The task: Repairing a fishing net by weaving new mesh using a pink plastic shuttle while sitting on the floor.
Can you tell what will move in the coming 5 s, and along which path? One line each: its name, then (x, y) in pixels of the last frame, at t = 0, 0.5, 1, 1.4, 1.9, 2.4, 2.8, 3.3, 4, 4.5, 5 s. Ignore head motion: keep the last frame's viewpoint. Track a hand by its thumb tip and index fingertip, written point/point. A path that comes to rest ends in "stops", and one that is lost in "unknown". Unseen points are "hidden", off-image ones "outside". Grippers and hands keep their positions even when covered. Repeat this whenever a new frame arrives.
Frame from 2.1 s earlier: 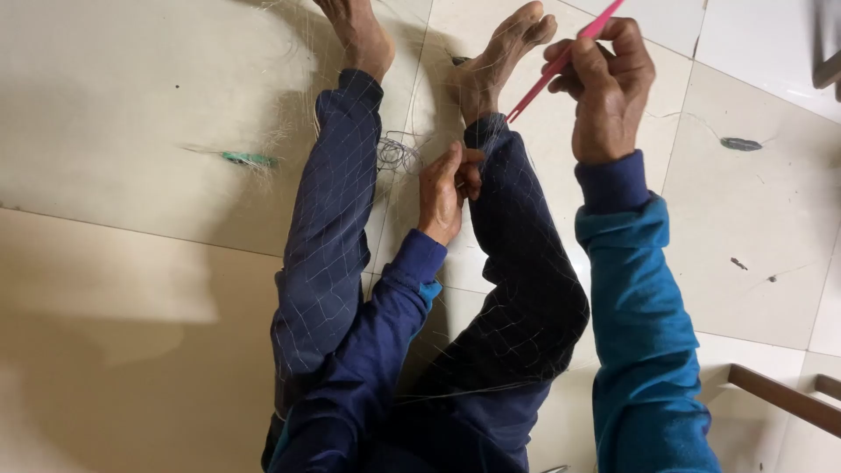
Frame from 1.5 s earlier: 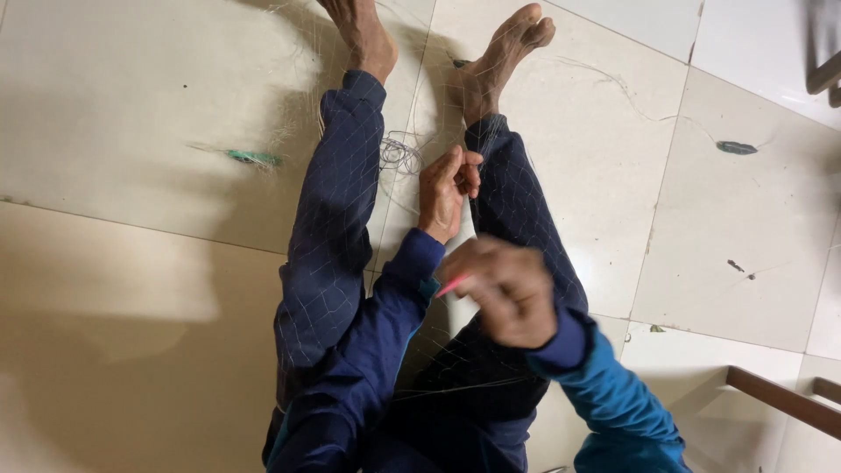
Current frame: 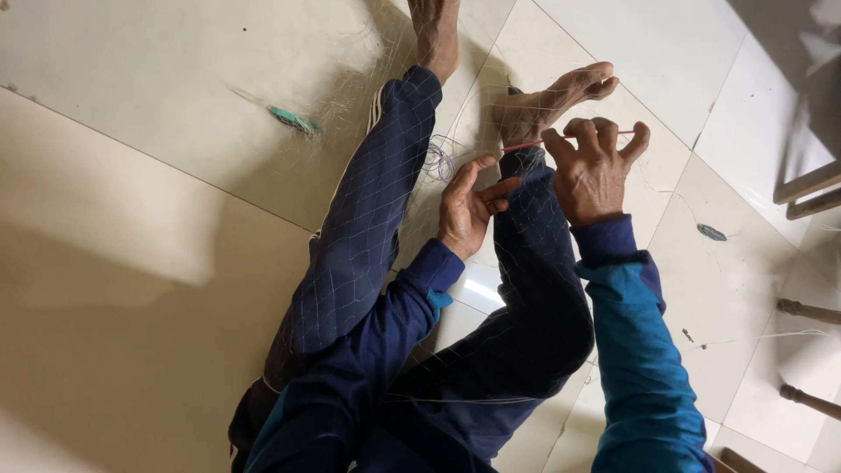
pink plastic netting shuttle: (573, 139) (515, 162) (451, 254) (414, 272) (400, 270) (392, 262) (388, 249) (403, 253) (549, 189) (575, 138) (565, 171)
left hand: (470, 165)/(490, 161) (455, 160)/(489, 162) (445, 195)/(486, 162) (479, 185)/(482, 174) (494, 179)/(480, 173) (500, 181)/(480, 178) (497, 172)/(475, 175) (495, 169)/(471, 176) (498, 175)/(478, 185) (504, 180)/(473, 189) (492, 174)/(467, 182)
right hand: (567, 137)/(550, 138) (500, 174)/(511, 163) (446, 257)/(443, 256) (419, 263)/(393, 261) (405, 267)/(381, 263) (394, 261)/(377, 254) (383, 251)/(369, 236) (394, 254)/(381, 247) (541, 189)/(534, 183) (573, 134)/(564, 128) (554, 166)/(549, 163)

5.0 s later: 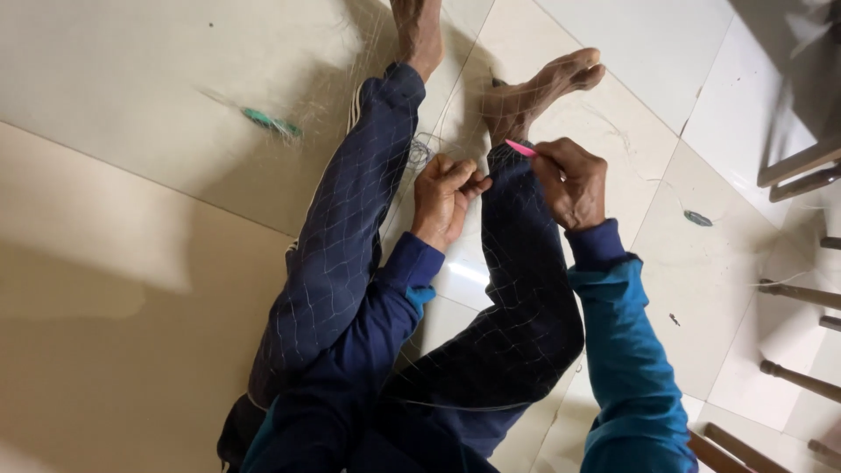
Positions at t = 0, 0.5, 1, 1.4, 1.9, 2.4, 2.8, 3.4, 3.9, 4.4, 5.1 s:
pink plastic netting shuttle: (547, 160) (533, 174) (525, 166) (525, 169) (492, 163) (539, 162) (428, 325) (424, 285) (536, 128) (530, 123) (475, 183)
left hand: (470, 165)/(445, 174) (470, 161)/(446, 172) (468, 152)/(440, 166) (476, 163)/(453, 173) (481, 166)/(454, 184) (482, 170)/(452, 184) (475, 173)/(442, 179) (491, 197)/(447, 130) (462, 169)/(458, 126) (464, 172)/(466, 129) (463, 174)/(463, 136)
right hand: (534, 155)/(529, 152) (531, 174)/(522, 171) (522, 167)/(514, 163) (519, 167)/(509, 163) (482, 162)/(481, 152) (532, 157)/(524, 158) (437, 325)/(409, 316) (428, 287)/(394, 283) (526, 130)/(510, 137) (524, 131)/(506, 137) (463, 205)/(463, 197)

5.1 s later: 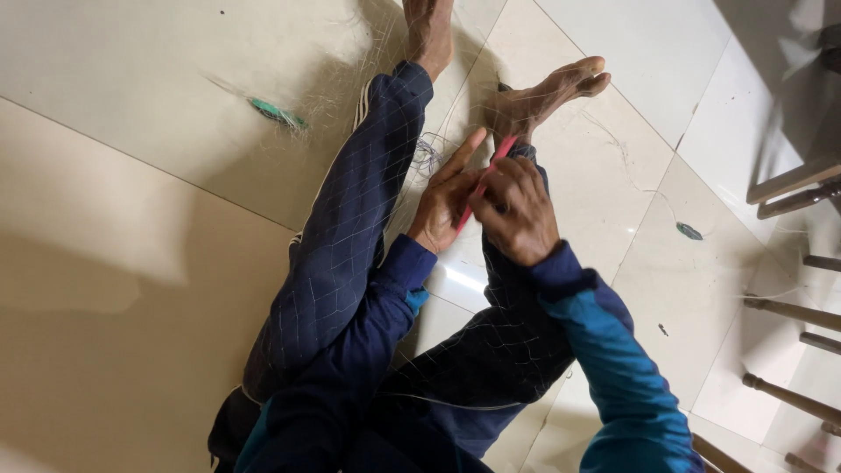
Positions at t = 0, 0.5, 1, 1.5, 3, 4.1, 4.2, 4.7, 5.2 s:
pink plastic netting shuttle: (485, 183) (611, 245) (578, 237) (573, 262) (746, 436) (727, 298) (721, 292) (716, 268) (704, 230)
translucent fishing net: (423, 252) (430, 253) (431, 252) (430, 258) (444, 271) (436, 293) (438, 275) (419, 261) (425, 262)
left hand: (472, 175)/(474, 139) (472, 172)/(463, 125) (475, 178)/(457, 125) (474, 177)/(456, 127) (530, 240)/(528, 192) (478, 226)/(497, 232) (462, 170)/(468, 180) (471, 159)/(470, 169) (449, 180)/(464, 171)
right hand: (472, 203)/(472, 196) (628, 235)/(628, 239) (575, 236)/(570, 234) (566, 260)/(559, 255) (727, 423)/(743, 408) (767, 316)/(776, 286) (760, 309)/(768, 282) (753, 283)/(767, 253) (708, 228)/(699, 210)

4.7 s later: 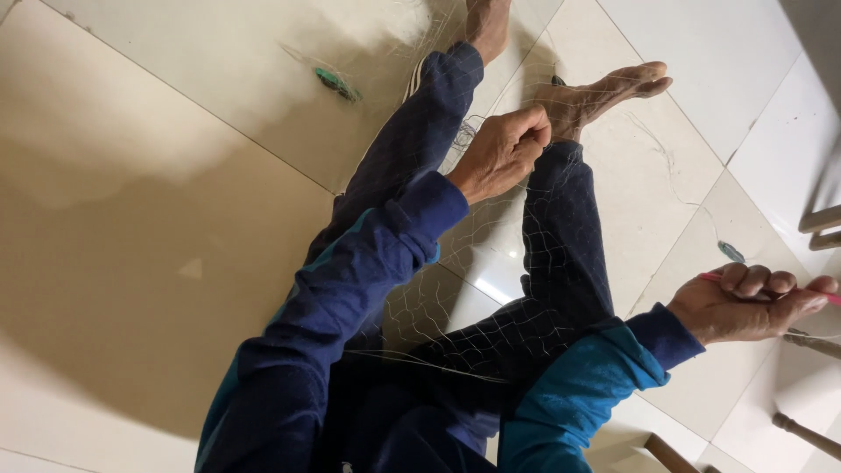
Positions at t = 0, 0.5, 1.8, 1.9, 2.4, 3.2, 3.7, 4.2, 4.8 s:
pink plastic netting shuttle: (782, 288) (783, 239) (640, 138) (669, 144) (748, 142) (779, 120) (804, 114) (393, 228) (572, 180)
translucent fishing net: (473, 236) (477, 239) (472, 237) (477, 237) (473, 242) (470, 239) (471, 235) (486, 241) (500, 229)
left hand: (541, 139)/(539, 149) (513, 161)/(532, 151) (512, 158)/(521, 161) (512, 161)/(525, 159) (505, 191)/(527, 177) (506, 202)/(518, 195) (507, 158)/(515, 150) (515, 163)/(510, 172) (532, 150)/(532, 147)
right hand: (824, 307)/outside (788, 237)/(779, 219) (649, 133)/(638, 127) (680, 141)/(672, 134) (768, 137)/(761, 125) (798, 117)/(790, 106) (833, 105)/(831, 90) (409, 217)/(390, 207) (566, 176)/(567, 169)

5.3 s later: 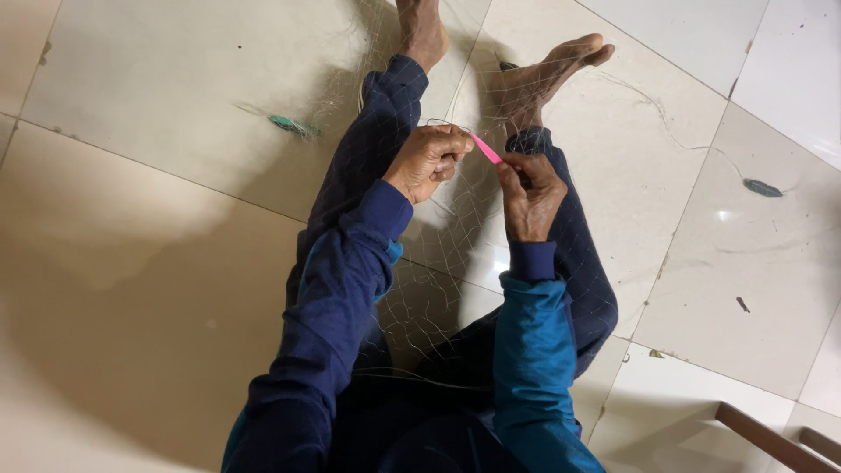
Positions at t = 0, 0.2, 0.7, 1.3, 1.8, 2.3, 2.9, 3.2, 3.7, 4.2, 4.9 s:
pink plastic netting shuttle: (507, 169) (482, 146) (632, 244) (623, 298) (510, 183) (499, 169) (482, 156) (475, 153) (530, 247) (563, 269) (764, 205)
left hand: (469, 148)/(465, 146) (468, 153)/(467, 150) (466, 153)/(468, 157) (469, 162)/(467, 165) (455, 148)/(460, 157) (443, 124)/(448, 137) (451, 135)/(455, 144) (455, 133)/(457, 145) (469, 146)/(471, 155) (463, 140)/(468, 142) (466, 148)/(466, 151)
right hand: (499, 166)/(502, 157) (481, 136)/(483, 126) (619, 235)/(620, 230) (596, 292)/(590, 289) (501, 190)/(485, 200) (494, 170)/(490, 163) (480, 147)/(478, 135) (462, 150)/(464, 143) (530, 250)/(530, 242) (567, 270)/(570, 266) (787, 204)/(793, 207)

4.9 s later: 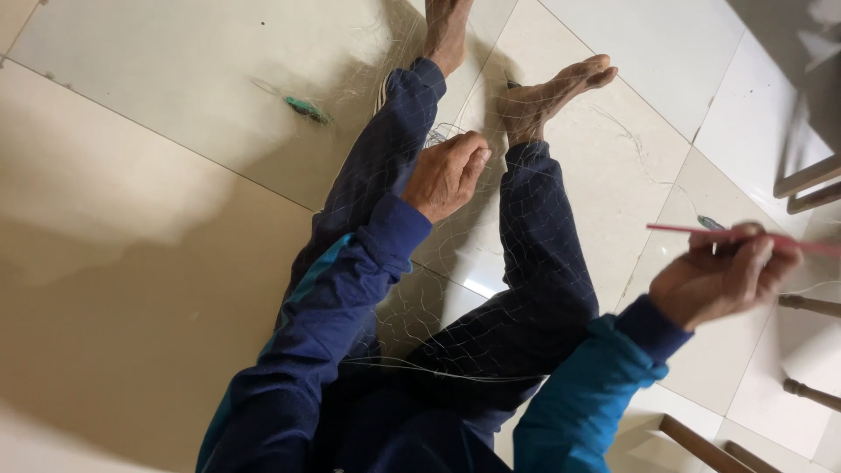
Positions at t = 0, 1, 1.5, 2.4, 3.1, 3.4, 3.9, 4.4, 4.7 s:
pink plastic netting shuttle: (746, 238) (578, 148) (606, 177) (493, 192) (471, 183) (476, 190) (501, 189) (567, 149) (559, 140)
translucent fishing net: (457, 242) (459, 242) (448, 247) (477, 278) (456, 257) (459, 251) (450, 242) (457, 242) (457, 240)
left hand: (485, 153)/(483, 155) (475, 168)/(476, 172) (475, 171)/(479, 172) (502, 160)/(507, 193) (484, 146)/(481, 182) (490, 158)/(491, 180) (496, 156)/(497, 165) (497, 163)/(484, 182) (500, 162)/(484, 182)
right hand: (767, 239)/(771, 242) (574, 145)/(566, 141) (596, 177)/(589, 176) (549, 433)/(545, 448) (544, 362)/(550, 351) (662, 320)/(667, 300) (502, 195)/(497, 188) (567, 147)/(560, 148) (568, 141)/(559, 140)

